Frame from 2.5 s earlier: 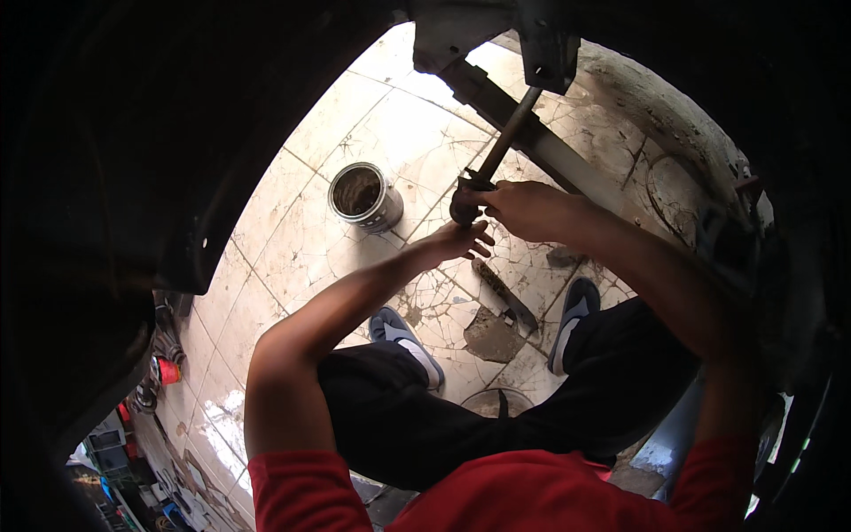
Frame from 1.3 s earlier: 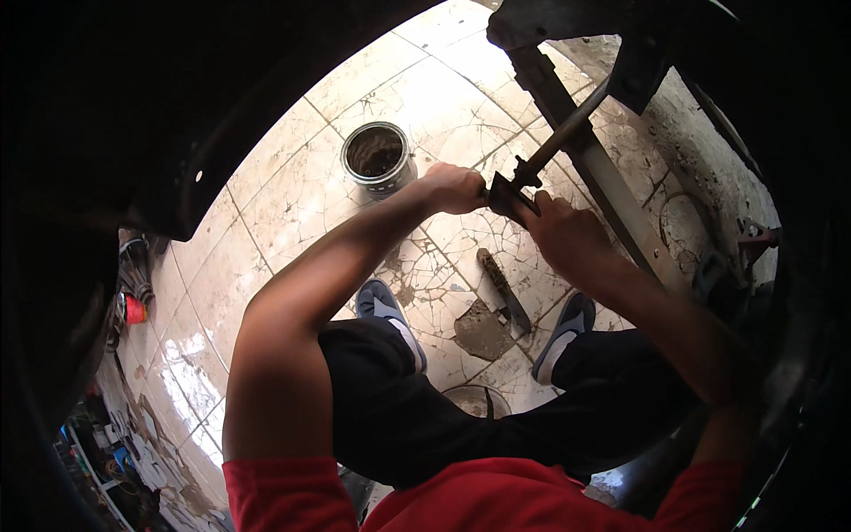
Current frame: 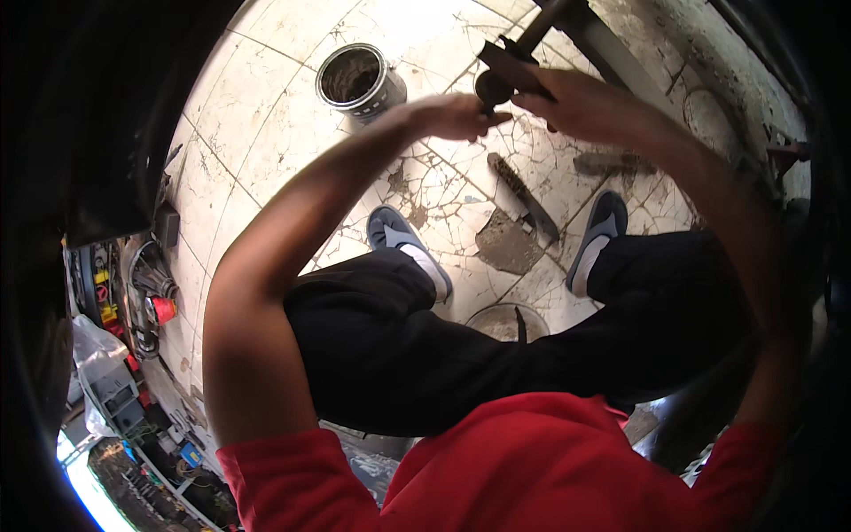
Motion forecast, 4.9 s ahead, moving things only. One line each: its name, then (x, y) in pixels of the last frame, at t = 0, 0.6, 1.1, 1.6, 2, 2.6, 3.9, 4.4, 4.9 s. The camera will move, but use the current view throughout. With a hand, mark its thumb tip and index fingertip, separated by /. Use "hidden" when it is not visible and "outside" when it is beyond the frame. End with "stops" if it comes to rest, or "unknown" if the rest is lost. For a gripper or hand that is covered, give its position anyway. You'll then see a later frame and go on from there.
dark sandpaper piece: (507, 65) (507, 54) (500, 57) (483, 44) (487, 65) (470, 74) (470, 83) (474, 78) (476, 75)
metal tie rod with ball joint: (529, 40) (521, 36) (524, 35) (505, 68) (530, 28) (510, 31) (526, 33) (521, 35) (516, 36)
left hand: (491, 120)/(467, 130) (482, 104)/(454, 106) (490, 109)/(463, 105) (485, 118)/(480, 82) (469, 109)/(471, 98) (453, 112)/(443, 111) (492, 121)/(477, 124) (491, 117)/(469, 127) (488, 115)/(465, 123)
right hand: (508, 109)/(496, 88) (531, 87)/(542, 82) (527, 88)/(531, 76) (533, 56)/(497, 43) (511, 102)/(468, 88) (498, 105)/(488, 84) (496, 100)/(484, 86) (512, 106)/(504, 88) (520, 116)/(509, 95)

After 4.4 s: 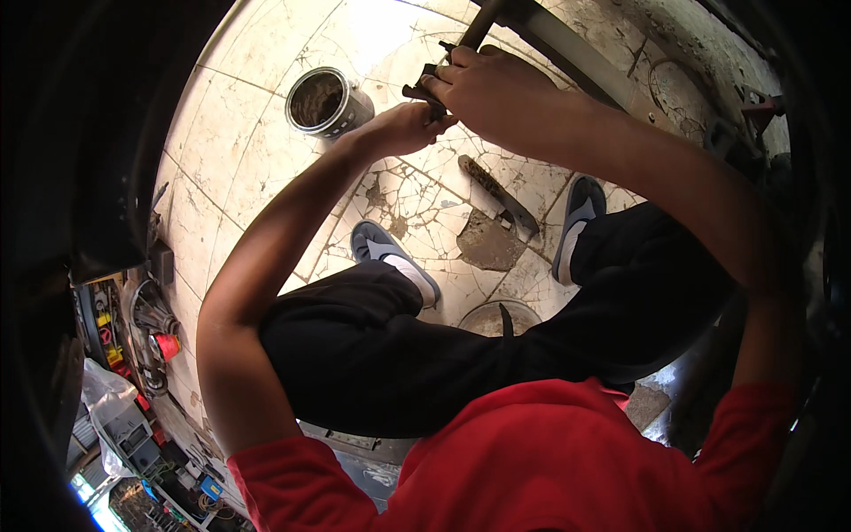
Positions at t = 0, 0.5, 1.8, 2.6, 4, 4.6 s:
dark sandpaper piece: (425, 88) (427, 85) (430, 87) (461, 35) (511, 0) (468, 26)
metal tie rod with ball joint: (472, 37) (468, 39) (461, 46) (459, 57) (474, 40) (458, 63)
left hand: (453, 122)/(435, 135) (451, 120)/(431, 132) (438, 134)/(427, 121) (454, 100)/(444, 90) (466, 106)/(452, 106) (463, 110)/(447, 109)
right hand: (466, 109)/(456, 93) (476, 117)/(462, 99) (481, 124)/(436, 93) (504, 49)/(469, 29) (529, 23)/outside (499, 53)/(454, 30)

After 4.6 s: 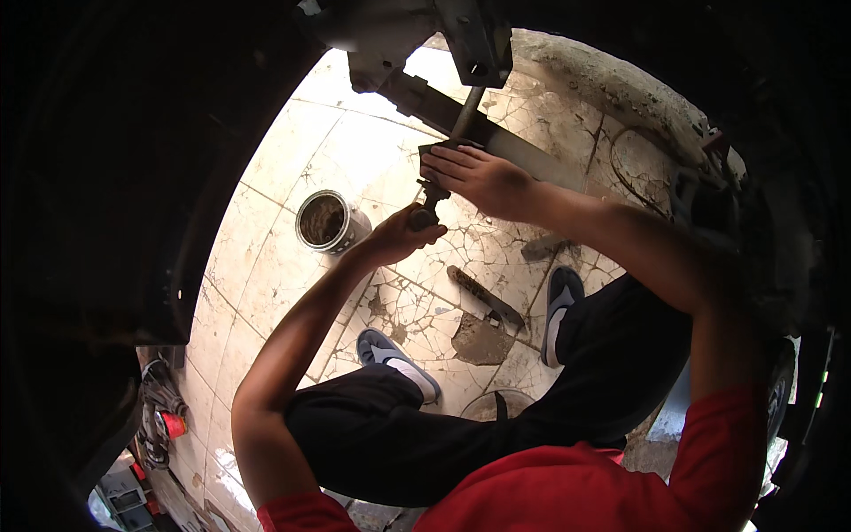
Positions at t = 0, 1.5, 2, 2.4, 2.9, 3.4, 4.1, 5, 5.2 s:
dark sandpaper piece: (441, 156) (433, 151) (467, 119) (469, 114) (481, 113) (429, 149) (427, 154) (469, 128) (434, 157)
metal tie rod with ball joint: (437, 188) (430, 190) (445, 166) (447, 164) (445, 169) (431, 186) (428, 192) (446, 165) (434, 187)
right hand: (469, 175)/(430, 161) (462, 190)/(422, 162) (476, 166)/(444, 134) (477, 157)/(442, 130) (472, 163)/(441, 136) (461, 178)/(429, 162) (465, 192)/(430, 166) (477, 152)/(449, 135) (472, 163)/(434, 164)

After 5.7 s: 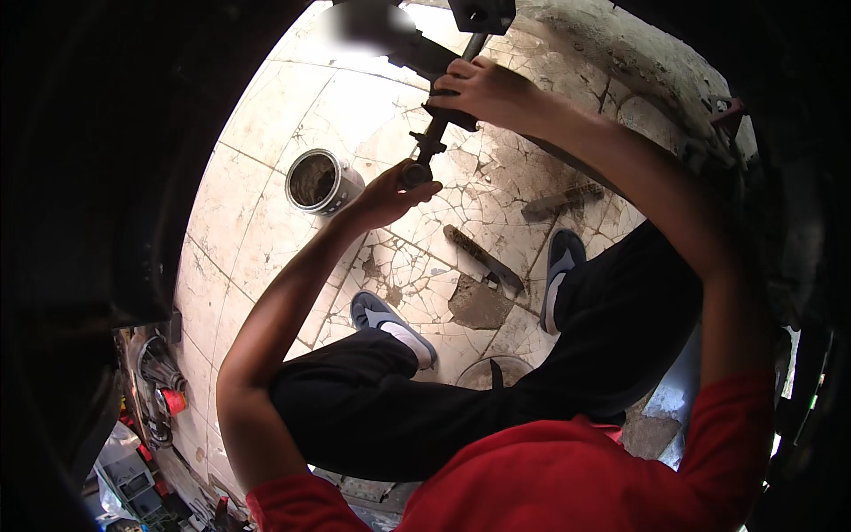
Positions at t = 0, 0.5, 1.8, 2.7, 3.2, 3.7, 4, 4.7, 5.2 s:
dark sandpaper piece: (455, 112) (437, 114) (433, 137) (448, 97) hidden hidden hidden hidden hidden
metal tie rod with ball joint: (436, 129) (429, 149) (427, 148) (438, 129) (426, 146) (426, 137) (432, 135) (425, 148) (437, 140)
right hand: (464, 108)/(433, 102) (444, 128)/(432, 127) (446, 127)/(437, 125) (452, 103)/(445, 99) (437, 120)/(435, 121) (438, 122)/(432, 125) (440, 122)/(436, 125) (436, 132)/(435, 133) (450, 127)/(436, 122)

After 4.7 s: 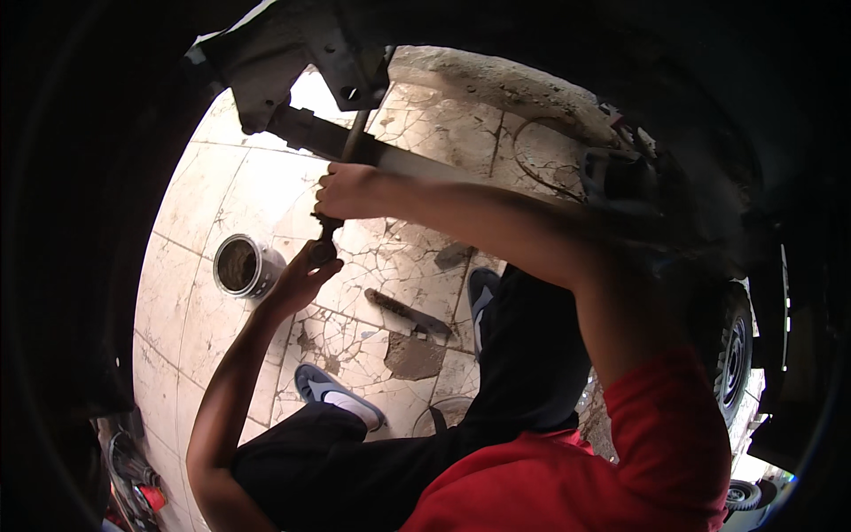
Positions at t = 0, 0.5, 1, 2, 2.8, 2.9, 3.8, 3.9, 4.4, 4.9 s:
dark sandpaper piece: hidden hidden hidden (326, 194) (335, 219) (333, 220) (336, 207) (335, 211) (329, 212) (327, 214)
metal tie rod with ball joint: (330, 222) (338, 213) (336, 207) (334, 226) (340, 228) (336, 228) (347, 210) (347, 213) (340, 183) (337, 183)
left hand: (338, 264)/(332, 257) (342, 261)/(337, 252) (348, 261)/(337, 250) (339, 262)/(336, 256) (352, 264)/(343, 245) (351, 263)/(343, 244) (353, 261)/(343, 250) (355, 261)/(347, 248) (339, 279)/(335, 272) (341, 263)/(332, 245)
right hand: (337, 205)/(336, 206) (348, 198)/(335, 195) (346, 193)/(334, 192) (349, 253)/(290, 209) (372, 228)/(321, 214) (371, 229)/(320, 213) (360, 210)/(318, 199) (352, 214)/(319, 196) (327, 229)/(314, 198) (324, 229)/(313, 202)

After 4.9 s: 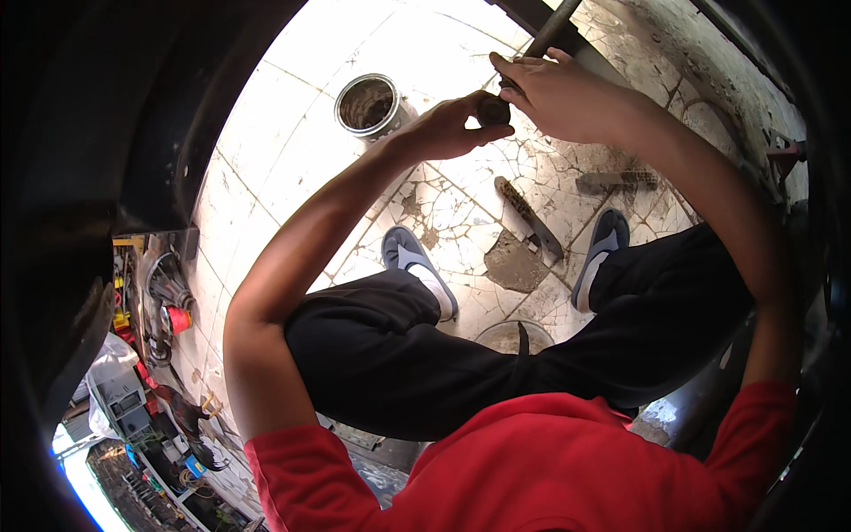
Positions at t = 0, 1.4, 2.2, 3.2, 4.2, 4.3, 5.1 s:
metal tie rod with ball joint: (532, 53) (541, 43) (508, 91) stops
left hand: (507, 134)/(498, 112) (514, 128)/(501, 104) (510, 105)/(487, 88) (506, 100)/(496, 99) (508, 103)/(491, 114) (508, 104)/(491, 115) (503, 100)/(485, 122)
right hand: (507, 90)/(499, 59) (516, 87)/(504, 57) (514, 82)/(502, 59) (535, 101)/(537, 95) (545, 103)/(548, 97) (540, 102)/(543, 95) (508, 89)/(501, 76)

